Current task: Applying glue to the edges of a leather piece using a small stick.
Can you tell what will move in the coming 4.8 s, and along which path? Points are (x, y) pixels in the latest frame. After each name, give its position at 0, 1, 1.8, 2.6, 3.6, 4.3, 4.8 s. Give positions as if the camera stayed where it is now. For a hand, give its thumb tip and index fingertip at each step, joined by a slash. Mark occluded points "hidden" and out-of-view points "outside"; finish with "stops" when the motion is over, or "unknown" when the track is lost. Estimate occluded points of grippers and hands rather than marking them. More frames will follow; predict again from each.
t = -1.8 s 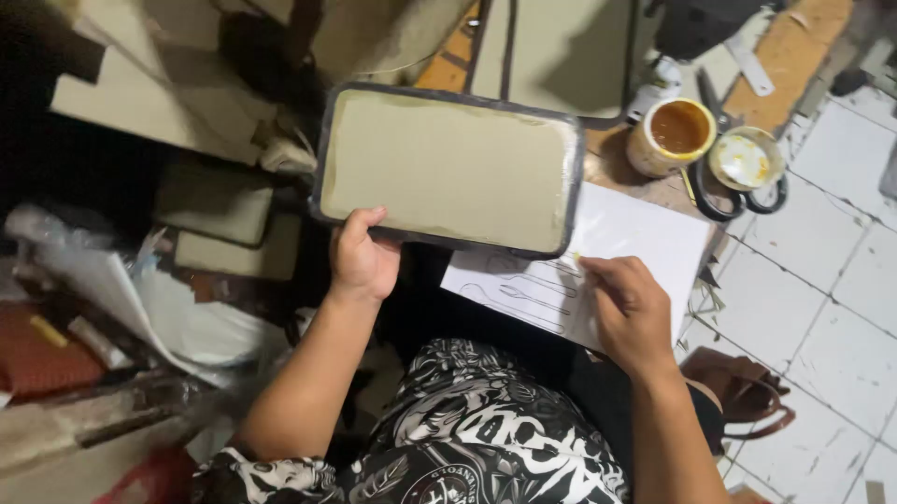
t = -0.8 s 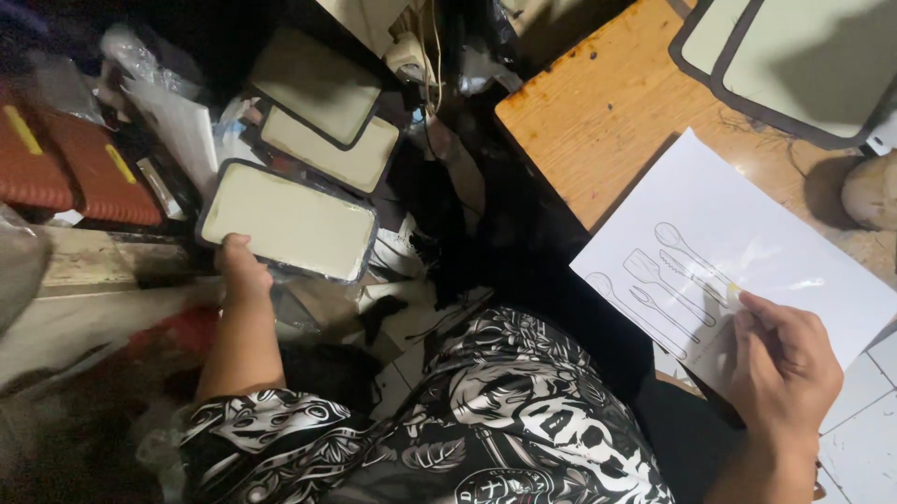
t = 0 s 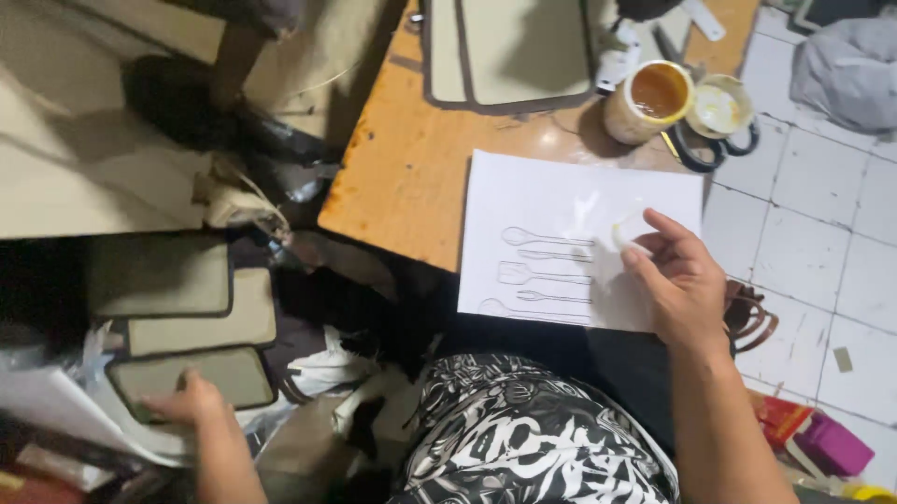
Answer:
beige leather panel with dark border: (192, 382) (291, 297) stops
beige leather panel with dark border: (526, 35) (526, 35) (526, 35) (526, 35) (526, 35) (526, 35) outside
white paper sheet with utensil drawings: (577, 241) (577, 241) (611, 259) (664, 241) (643, 236) (675, 272) (675, 272)
small white glue stick applicator: (625, 241) (784, 316) (830, 332) (801, 322) (703, 360) (665, 369) (696, 391)
left hand: (182, 374)/(135, 394) (425, 234)/(435, 238) (550, 261)/(572, 246) (558, 184)/(537, 122) (676, 319)/(690, 261) (631, 61)/outside (646, 68)/(584, 8)
right hand: (631, 252)/(650, 214) (800, 331)/(851, 285) (842, 346)/(880, 317) (813, 330)/(838, 295) (717, 356)/(709, 334) (686, 368)/(707, 317) (698, 380)/(677, 330)

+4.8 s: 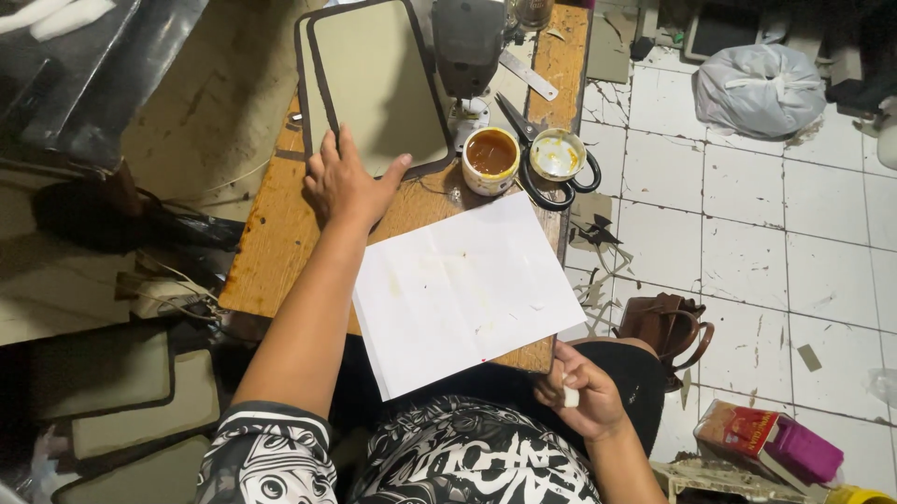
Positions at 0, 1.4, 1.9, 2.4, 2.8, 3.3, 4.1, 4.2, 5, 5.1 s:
beige leather panel with dark border: (378, 87) (315, 155) (399, 291) (407, 283) (406, 282) (400, 275) (408, 274) stops
small white glue stick applicator: (570, 393) (627, 346) (596, 327) (593, 277) (527, 169) (494, 144) (524, 185) (523, 184) (494, 254) (491, 262)
left hand: (406, 155)/(345, 128) (273, 183)/(283, 170) (350, 289)/(361, 278) (364, 283)/(363, 249) (365, 282)/(363, 246) (366, 274)/(362, 247) (363, 275)/(360, 244) stops
right hand: (567, 383)/(539, 345) (628, 355)/(628, 343) (601, 334)/(600, 320) (592, 285)/(598, 267) (531, 169)/(524, 159) (506, 139)/(481, 144) (528, 191)/(523, 176) (526, 200)/(517, 169) (504, 272)/(494, 262) (502, 278)/(493, 270)

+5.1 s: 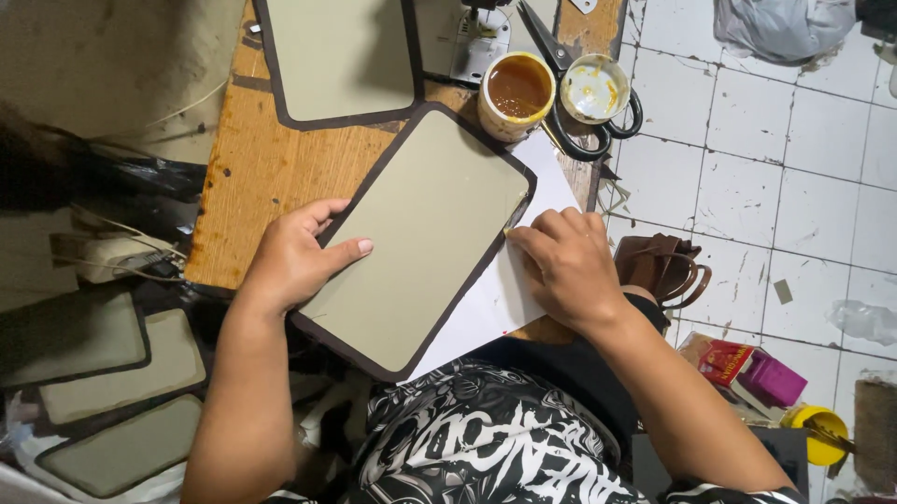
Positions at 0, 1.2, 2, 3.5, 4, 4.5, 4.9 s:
small white glue stick applicator: (510, 231) (544, 182) (520, 85) (488, 232) (479, 258) (502, 231) (493, 231)
right hand: (523, 250)/(513, 241) (556, 191)/(549, 188) (530, 88)/(521, 88) (508, 239)/(494, 234) (501, 272)/(485, 264) (521, 245)/(508, 241) (515, 240)/(501, 235)

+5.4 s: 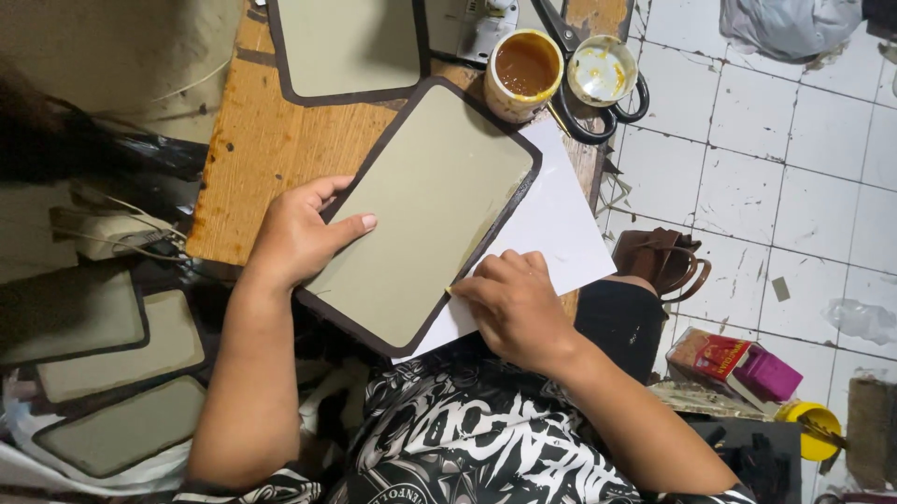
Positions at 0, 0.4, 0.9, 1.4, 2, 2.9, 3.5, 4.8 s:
beige leather panel with dark border: (419, 216) (420, 217) (416, 221) (417, 221) (419, 215) (437, 197) stops
small white glue stick applicator: (451, 290) (498, 204) (570, 70) (519, 61) (548, 162) (441, 300) (457, 279) (572, 61)
left hand: (364, 221)/(356, 181) (364, 220)/(356, 179) (366, 224)/(357, 181) (370, 220)/(354, 183) (369, 221)/(360, 179) (388, 206)/(380, 165) stops
right hand: (470, 298)/(460, 296) (518, 221)/(498, 210) (573, 80)/(583, 49) (537, 70)/(519, 65) (560, 186)/(550, 153) (464, 307)/(450, 304) (479, 294)/(462, 286) (592, 74)/(582, 60)

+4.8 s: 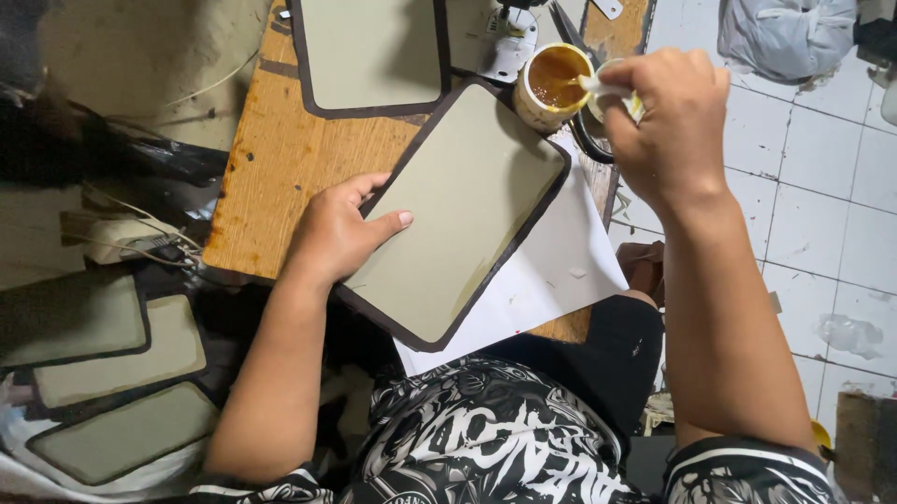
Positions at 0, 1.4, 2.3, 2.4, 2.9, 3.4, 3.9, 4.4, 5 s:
beige leather panel with dark border: (453, 213) (452, 209) (454, 212) (455, 212) (403, 202) (400, 148) stops
small white glue stick applicator: (594, 84) (487, 268) (510, 253) (484, 291) (563, 264) (595, 212) (562, 70) (594, 79) (494, 217)
left hand: (406, 217)/(392, 181) (403, 220)/(397, 178) (405, 221)/(397, 178) (407, 220)/(399, 177) (344, 228)/(336, 199) (380, 200)/(358, 167) (377, 201)/(364, 179) (378, 203)/(364, 181) (374, 212)/(357, 180)
right hand: (613, 97)/(605, 84) (500, 282)/(488, 274) (523, 267)/(509, 259) (498, 304)/(487, 299) (571, 281)/(562, 262) (599, 222)/(608, 208) (583, 71)/(564, 62) (609, 83)/(593, 79) (513, 223)/(501, 219)

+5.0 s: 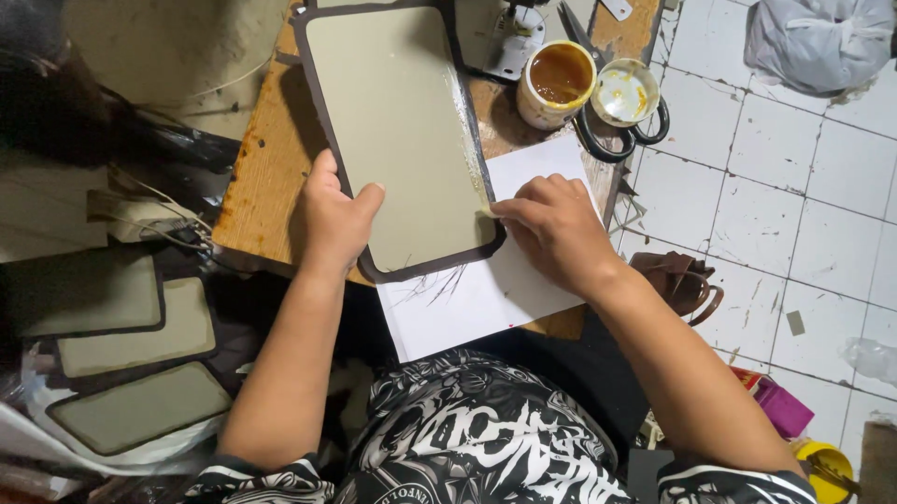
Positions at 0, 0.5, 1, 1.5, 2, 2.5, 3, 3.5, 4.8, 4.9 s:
beige leather panel with dark border: (399, 140) (399, 139) (395, 139) (393, 144) (396, 139) (361, 143) (363, 158) (361, 146) stops
small white glue stick applicator: (492, 210) (483, 198) (494, 246) (483, 226) (490, 243) (526, 259) (551, 236) (586, 137) (546, 161) (528, 181)
left hand: (374, 198)/(359, 167) (372, 198)/(359, 167) (373, 198)/(359, 172) (371, 202)/(358, 176) (375, 200)/(359, 171) (344, 188)/(318, 158) (349, 219)/(341, 198) (367, 221)/(352, 194) (366, 226)/(354, 203) (366, 223)/(355, 204)
right hand: (510, 217)/(498, 211) (506, 203)/(492, 200) (517, 255)/(502, 253) (500, 230)/(489, 233) (508, 251)/(494, 251) (535, 272)/(527, 260) (558, 252)/(551, 233) (600, 143)/(595, 128) (568, 171)/(558, 151) (545, 194)/(540, 175)

